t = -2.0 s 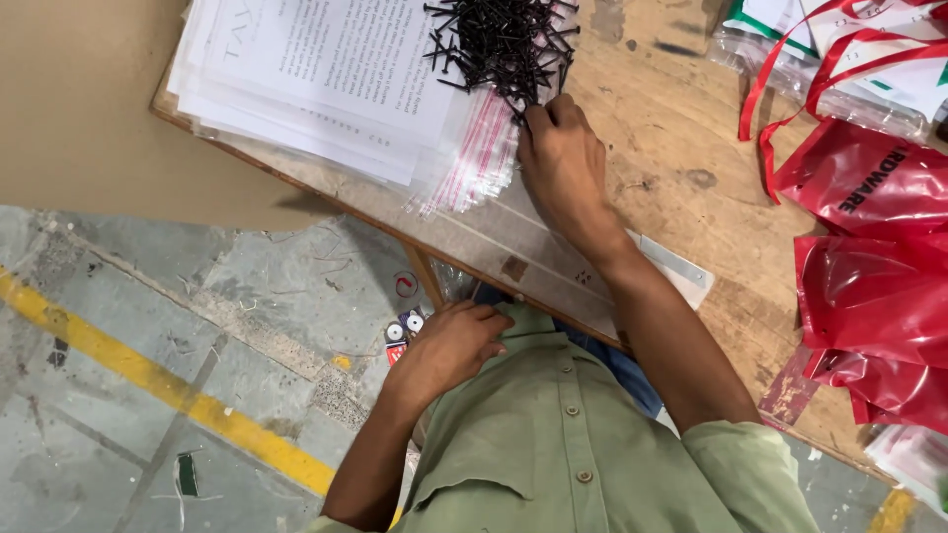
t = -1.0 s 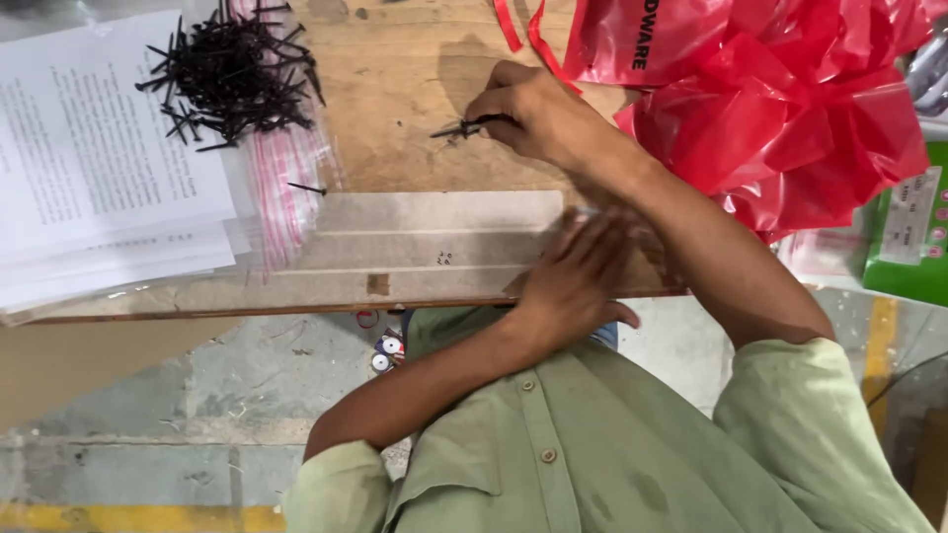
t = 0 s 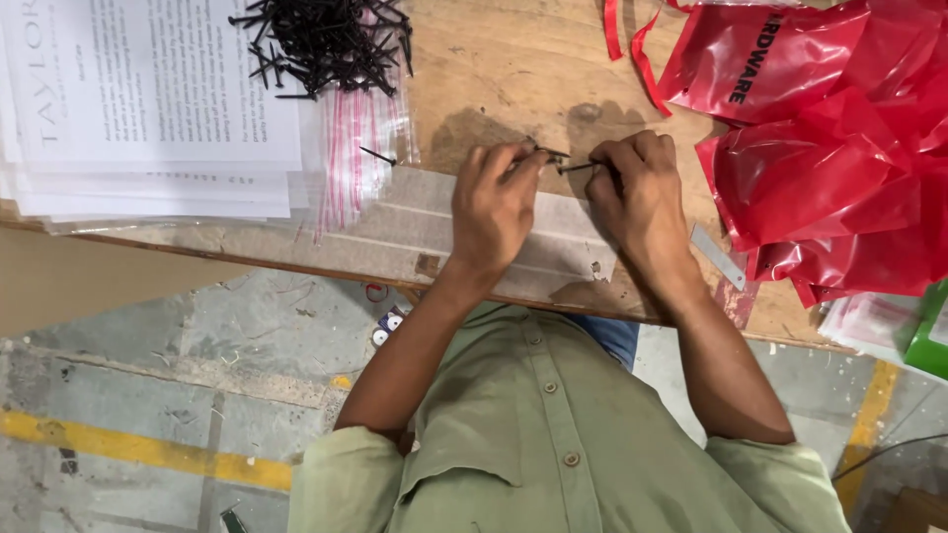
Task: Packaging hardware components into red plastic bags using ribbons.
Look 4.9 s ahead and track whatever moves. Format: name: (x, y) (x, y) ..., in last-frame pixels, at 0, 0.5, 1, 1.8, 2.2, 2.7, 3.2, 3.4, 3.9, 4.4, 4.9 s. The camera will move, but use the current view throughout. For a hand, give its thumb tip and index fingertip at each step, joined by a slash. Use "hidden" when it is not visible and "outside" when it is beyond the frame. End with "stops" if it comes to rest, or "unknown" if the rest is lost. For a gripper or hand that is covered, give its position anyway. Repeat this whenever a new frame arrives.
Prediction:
bunch of black screws: (563, 160) (534, 152) (534, 157) (580, 164) stops
left hand: (530, 178)/(541, 153) (519, 174)/(521, 149) (501, 173)/(510, 157) (565, 193)/(543, 161) (537, 220)/(524, 182) (539, 220)/(530, 183) (542, 218)/(535, 187) (443, 198)/(441, 174) (508, 174)/(509, 161) (548, 190)/(551, 159) (427, 204)/(423, 185)
right hand: (601, 180)/(595, 155) (590, 199)/(584, 180) (565, 162)/(572, 149) (640, 161)/(635, 133) (587, 209)/(631, 125) (573, 217)/(639, 117) (557, 192)/(553, 142) (584, 174)/(575, 153) (601, 170)/(584, 142) (586, 182)/(570, 147) (399, 84)/(373, 23)

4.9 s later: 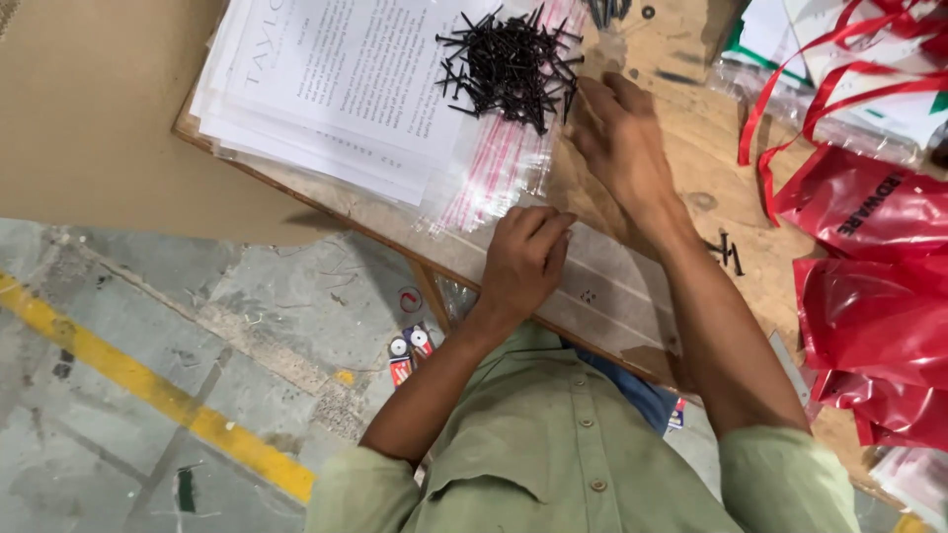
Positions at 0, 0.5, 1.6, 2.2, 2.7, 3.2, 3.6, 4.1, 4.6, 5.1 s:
left hand: (566, 234)/(572, 216) (567, 236)/(572, 222) (600, 199)/(599, 173) (596, 198)/(592, 173) (597, 201)/(591, 174) (596, 202)/(588, 172) (598, 199)/(589, 164) (593, 186)/(593, 166) (599, 191)/(599, 172) (600, 196)/(600, 178)
right hand: (580, 129)/(584, 76) (615, 123)/(610, 106) (634, 186)/(642, 161) (655, 142)/(638, 110) (641, 132)/(628, 119) (639, 133)/(622, 108) (622, 150)/(611, 140) (614, 194)/(607, 176) (723, 218)/(721, 198) (596, 79)/(604, 57)

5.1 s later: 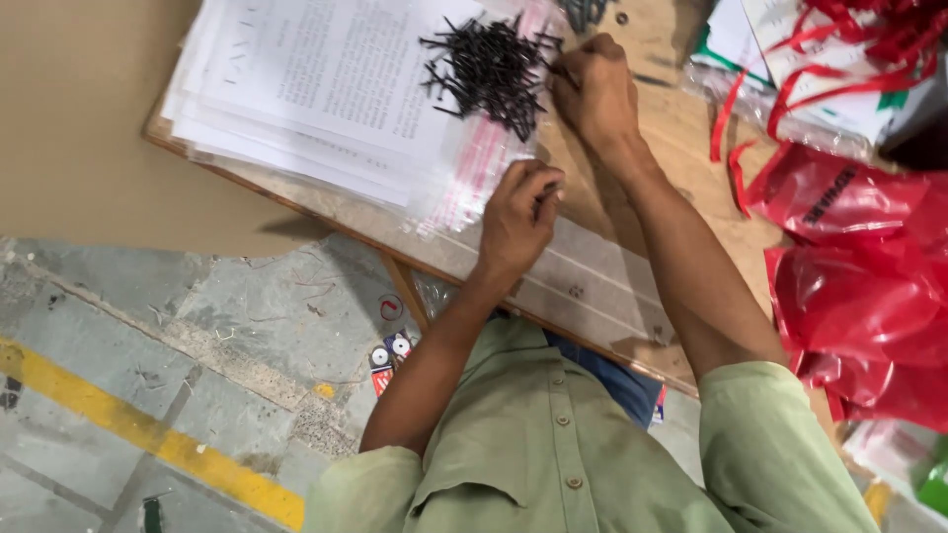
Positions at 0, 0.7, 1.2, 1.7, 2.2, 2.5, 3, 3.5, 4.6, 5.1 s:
bunch of black screws: (678, 241) (678, 241) (678, 241) (695, 244) (690, 248) (679, 240) (654, 223) (688, 208) (681, 221) (704, 217)
left hand: (560, 192)/(559, 173) (561, 195)/(560, 178) (588, 213)/(595, 190) (665, 254)/(706, 222) (668, 249)/(710, 223) (648, 249)/(678, 209) (505, 265)/(506, 236) (555, 289)/(560, 263) (612, 316)/(625, 290) (640, 300)/(650, 272)
right hand: (551, 79)/(558, 57) (589, 76)/(602, 71) (719, 254)/(722, 248) (706, 267)/(726, 240) (718, 252)/(718, 229) (657, 278)/(695, 216) (672, 238)/(682, 228) (675, 225)/(699, 215) (681, 245)/(704, 232) (691, 241)/(719, 236)

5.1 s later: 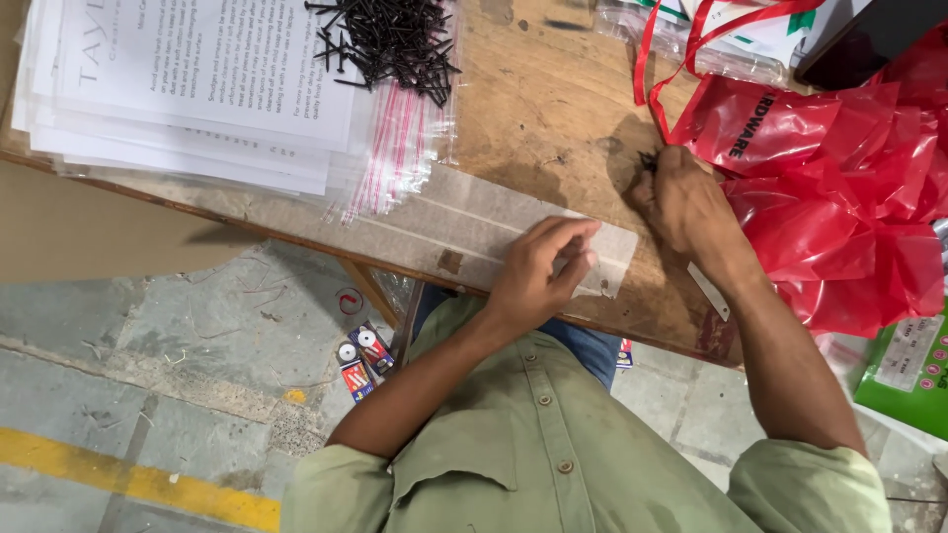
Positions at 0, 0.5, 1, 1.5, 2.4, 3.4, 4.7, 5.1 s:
bunch of black screws: (649, 161) (645, 183) (641, 208) (614, 221) (616, 222) (627, 224) (678, 264) (677, 255)
red plastic HARDWARE bag: (748, 126) (748, 126) (748, 126) (748, 126) (760, 142) (728, 157) (683, 137) (634, 174)
left hand: (596, 259)/(601, 229) (599, 178)/(616, 163) (738, 184)/(741, 138) (797, 130)/(809, 133) (809, 110)/(816, 108) (756, 142)/(763, 155) (658, 150)/(675, 140) (604, 193)/(602, 188)
right hand: (639, 188)/(666, 179) (625, 185)/(597, 172) (651, 188)/(629, 184) (650, 197)/(636, 211) (646, 198)/(631, 212) (661, 197)/(644, 215) (709, 231)/(689, 259) (721, 219)/(692, 230)

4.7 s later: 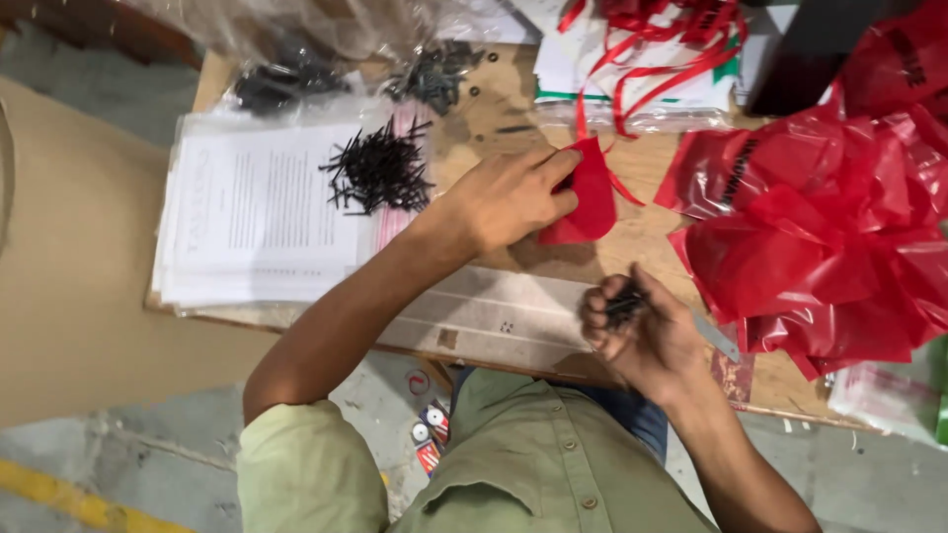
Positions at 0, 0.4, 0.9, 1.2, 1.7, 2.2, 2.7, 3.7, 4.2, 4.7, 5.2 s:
bunch of black screws: (624, 303) (618, 294) (607, 286) (594, 278) (585, 266) hidden hidden hidden hidden hidden hidden
red plastic HARDWARE bag: (581, 195) (571, 235) (548, 238) (538, 239) (527, 244) (559, 252) (538, 257) (556, 226) (562, 216) (582, 214) (569, 220)
left hand: (544, 212)/(560, 201) (533, 254)/(533, 250) (558, 282)/(572, 252) (554, 291)/(558, 281) (567, 286)/(581, 240) (540, 267)/(551, 253) (504, 258)/(525, 235) (503, 274)/(481, 199) (519, 256)/(526, 219) (518, 259)/(488, 194) (519, 259)/(507, 220)
right hand: (637, 268)/(617, 296) (646, 256)/(614, 270) (622, 252)/(591, 259) (597, 259)/(577, 260) (583, 241)/(566, 242) (604, 186)/(539, 224) (545, 312)/(529, 264) (581, 231)/(589, 217) (554, 277)/(550, 197) (553, 248)/(552, 202) (541, 255)/(538, 209)

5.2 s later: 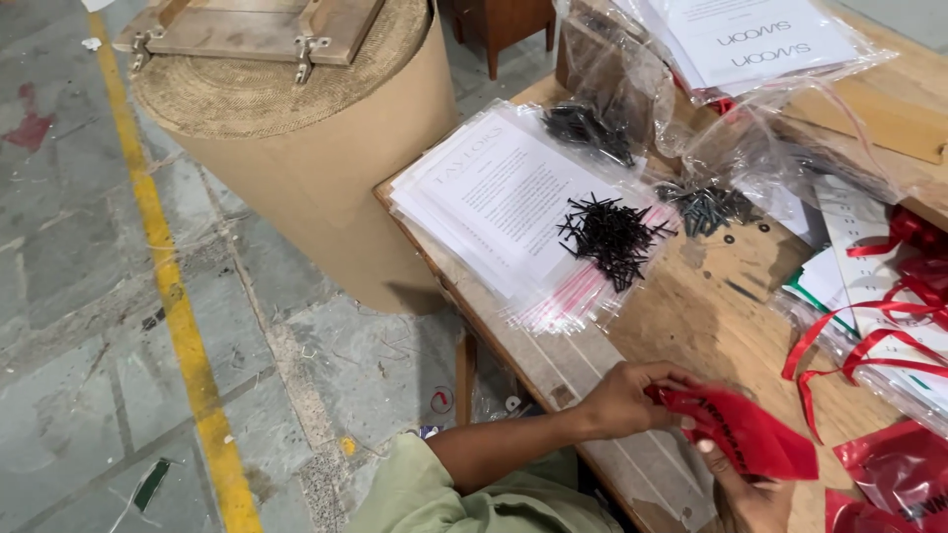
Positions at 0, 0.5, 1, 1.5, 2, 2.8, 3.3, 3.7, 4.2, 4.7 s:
red plastic HARDWARE bag: (741, 432) (728, 419) (725, 414) (705, 410) (707, 410) (704, 414) (709, 424) (720, 421) (716, 418) (706, 427)
left hand: (687, 426)/(700, 388) (688, 423)/(704, 392) (683, 421)/(697, 395) (670, 409)/(677, 402) (674, 411)/(674, 404) (669, 386)/(675, 402) (688, 393)/(668, 392) (688, 391)/(697, 394) (696, 405)/(703, 379) (690, 398)/(696, 385)
right hand: (707, 440)/(733, 404) (699, 442)/(721, 407) (725, 444)/(731, 432) (715, 441)/(750, 410) (751, 451)/(761, 440) (728, 438)/(731, 425) (751, 457)/(767, 457) (773, 458)/(787, 457) (743, 447)/(759, 434) (743, 455)/(755, 452)

